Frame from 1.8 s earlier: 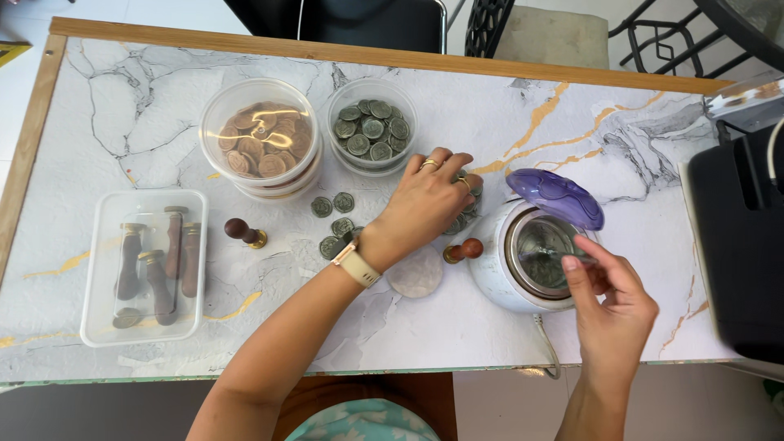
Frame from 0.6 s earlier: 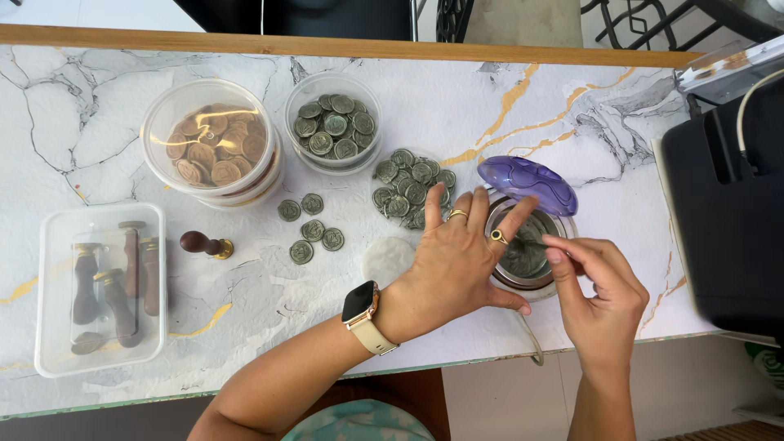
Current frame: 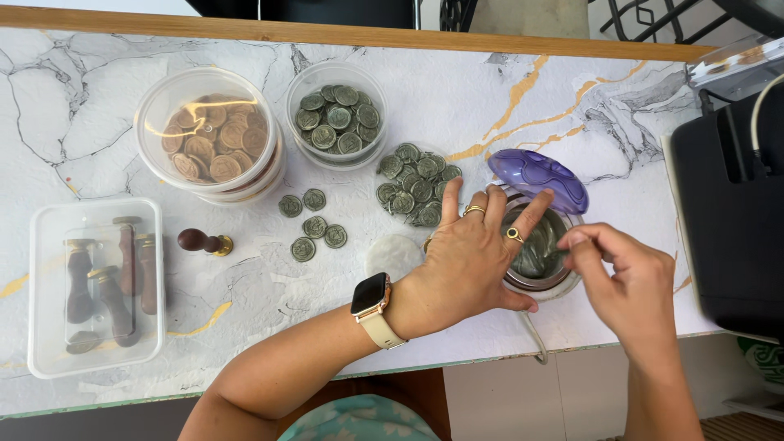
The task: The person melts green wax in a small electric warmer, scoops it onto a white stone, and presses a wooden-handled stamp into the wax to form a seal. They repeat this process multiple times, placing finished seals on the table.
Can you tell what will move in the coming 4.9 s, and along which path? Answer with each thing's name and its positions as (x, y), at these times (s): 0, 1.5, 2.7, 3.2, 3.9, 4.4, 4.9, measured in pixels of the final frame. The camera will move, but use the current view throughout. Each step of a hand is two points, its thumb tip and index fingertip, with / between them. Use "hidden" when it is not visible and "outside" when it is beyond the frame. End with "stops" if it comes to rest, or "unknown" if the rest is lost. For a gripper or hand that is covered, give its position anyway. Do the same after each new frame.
metal spoon: (555, 251) (545, 254) (541, 272) (549, 265) (545, 270) (573, 254) (540, 270)
left hand: (536, 312)/(549, 189) (534, 318)/(554, 189) (533, 323)/(557, 190) (531, 322)/(559, 194) (528, 326)/(552, 198) (431, 308)/(407, 221) (412, 300)/(387, 229)
right hand: (578, 235)/(562, 246) (566, 264)/(563, 266) (566, 297)/(553, 286) (566, 270)/(570, 278) (560, 285)/(559, 286) (611, 284)/(589, 286) (575, 264)/(561, 268)

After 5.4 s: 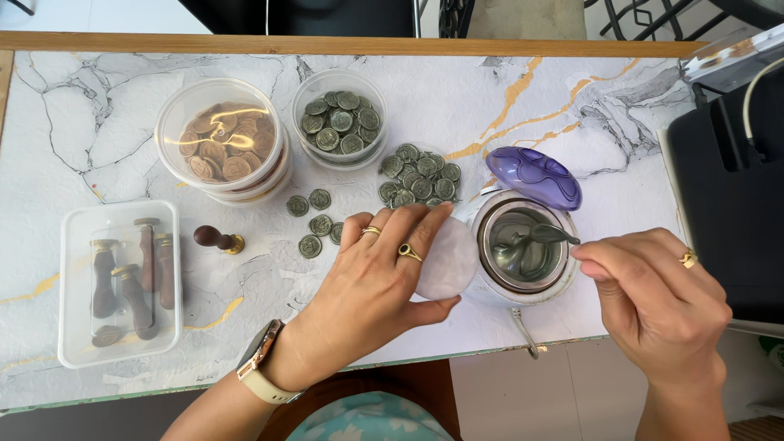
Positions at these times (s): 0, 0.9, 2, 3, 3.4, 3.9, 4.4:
metal spoon: (561, 236) (562, 247) (580, 239) (575, 247) (607, 248) (584, 247) (590, 262)
round white stone: (441, 258) (497, 314) (485, 235) (502, 211) (526, 222) (531, 247) (529, 252)
left hand: (455, 302)/(444, 206) (498, 358)/(509, 293) (483, 270)/(499, 206) (487, 248)/(531, 185) (495, 256)/(560, 192) (521, 292)/(552, 206) (520, 297)/(549, 211)
right hand: (608, 241)/(582, 255) (598, 235)/(581, 243) (641, 253)/(623, 260) (637, 258)/(614, 263) (689, 271)/(655, 270) (655, 276)/(629, 273) (668, 290)/(640, 285)

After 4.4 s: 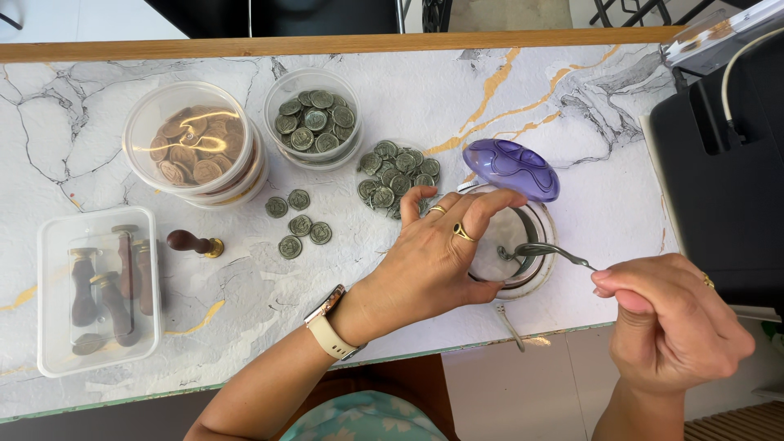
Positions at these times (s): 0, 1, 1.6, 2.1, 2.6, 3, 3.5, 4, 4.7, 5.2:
metal spoon: (557, 251) (537, 268) (552, 275) (545, 265) (525, 275) (536, 295) (555, 298) (558, 283) (535, 282) (549, 298)
round white stone: (494, 244) (487, 256) (487, 271) (482, 277) (477, 277) (476, 278) (481, 285) (485, 293) (478, 290) (477, 289)
left hand: (494, 290)/(515, 202) (490, 299)/(503, 210) (487, 313)/(505, 231) (483, 323)/(500, 239) (478, 323)/(494, 235) (476, 318)/(492, 237) (483, 325)/(498, 247) (483, 338)/(505, 254) (478, 335)/(497, 250) (476, 330)/(495, 256)
right hand: (631, 276)/(607, 272) (609, 305)/(589, 288) (627, 308)/(606, 297) (618, 296)/(598, 284) (602, 317)/(581, 292) (627, 352)/(599, 322) (649, 349)/(619, 324) (649, 325)/(619, 305) (623, 333)/(596, 308) (639, 348)/(614, 325)

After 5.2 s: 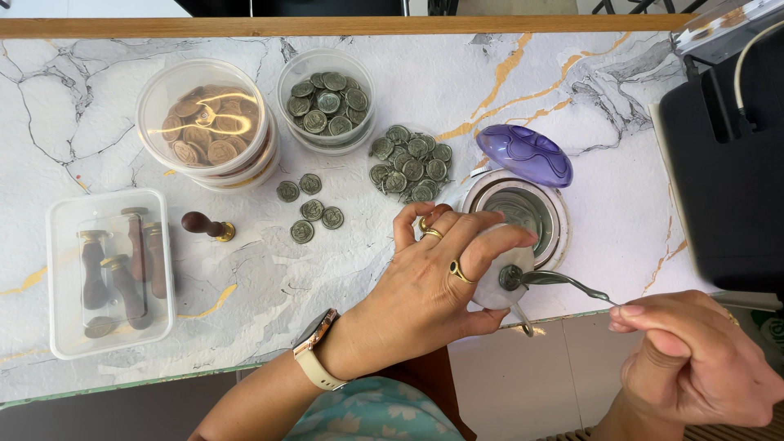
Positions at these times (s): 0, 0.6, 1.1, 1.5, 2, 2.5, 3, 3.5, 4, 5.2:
metal spoon: (571, 282) (566, 270) (560, 273) (562, 288) (582, 243) (527, 235) (527, 238) (527, 238) hidden hidden
round white stone: (501, 272) (501, 275) (496, 273) (492, 269) (473, 256) (384, 250) (370, 244) (372, 240) stops
purple warmer lid: (524, 156) (524, 156) (524, 156) (524, 156) (524, 156) (524, 156) (523, 158) (556, 206) (513, 219) (518, 220)
green wax seal: hidden hidden hidden hidden (485, 264) (399, 255) (379, 250) (381, 245) stops
left hand: (497, 313)/(523, 239) (495, 314)/(527, 241) (492, 316)/(519, 237) (490, 312)/(511, 239) (482, 293)/(483, 230) (408, 294)/(370, 210) (374, 286)/(361, 224) (378, 270)/(367, 226) (385, 268)/(377, 225) (384, 271)/(374, 219)
right hand: (668, 328)/(639, 307) (661, 317)/(633, 295) (656, 335)/(628, 309) (656, 345)/(630, 320) (649, 272)/(625, 271) (549, 225)/(556, 200) (539, 138)/(519, 133) (598, 200)/(562, 188) (547, 209)/(512, 214) (424, 225)/(419, 212)

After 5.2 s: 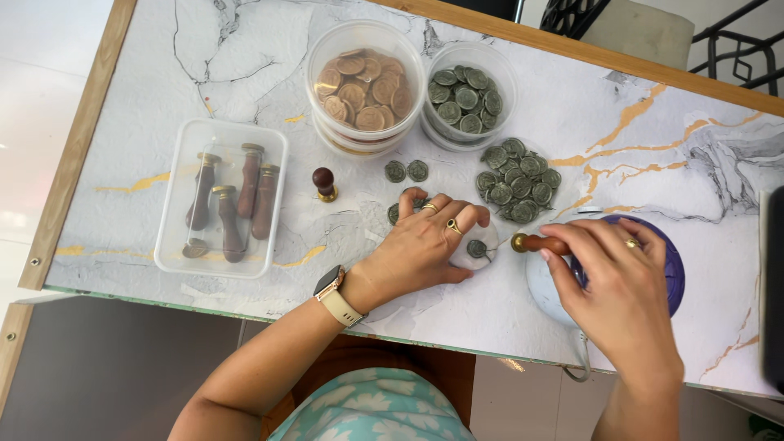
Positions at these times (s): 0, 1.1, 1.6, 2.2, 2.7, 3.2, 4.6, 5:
wooden-handled brass stamp: (540, 244) (496, 249) (495, 247) (493, 248) stops
left hand: (467, 276)/(479, 224) (465, 281)/(477, 216) (464, 280)/(477, 214) (466, 280)/(476, 217) (466, 279)/(479, 215) (464, 275)/(482, 217) (435, 215)/(459, 184) (441, 223)/(465, 188)
right hand: (546, 248)/(544, 234) (498, 252)/(488, 228) (496, 248)/(486, 225) (497, 249)/(485, 224) (496, 250)/(485, 225) (497, 250)/(487, 226) stops

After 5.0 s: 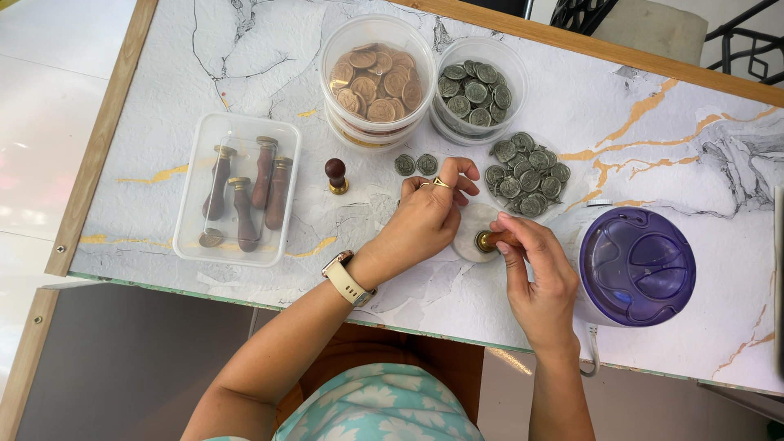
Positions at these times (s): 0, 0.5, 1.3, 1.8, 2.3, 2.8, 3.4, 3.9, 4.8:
wooden-handled brass stamp: (497, 239) (497, 239) (502, 241) (536, 220) (537, 219) (532, 220) (538, 218) (608, 213) (585, 210)
green wax seal: (483, 241) (483, 241) (488, 243) (503, 220) (503, 217) (500, 217) (499, 219) (556, 208) (539, 206)
left hand: (451, 213)/(475, 178) (467, 228)/(479, 186) (468, 227)/(481, 194) (472, 227)/(482, 181) (475, 225)/(476, 167) (478, 227)/(483, 161) (493, 241)/(486, 168) (502, 198)/(530, 156) (538, 225)/(531, 148)
right hand: (503, 239)/(502, 216) (504, 237)/(500, 214) (507, 239)/(507, 216) (532, 219)/(569, 196) (529, 215)/(570, 193) (525, 216)/(561, 193) (533, 217)/(575, 192) (600, 206)/(653, 191) (569, 204)/(620, 193)

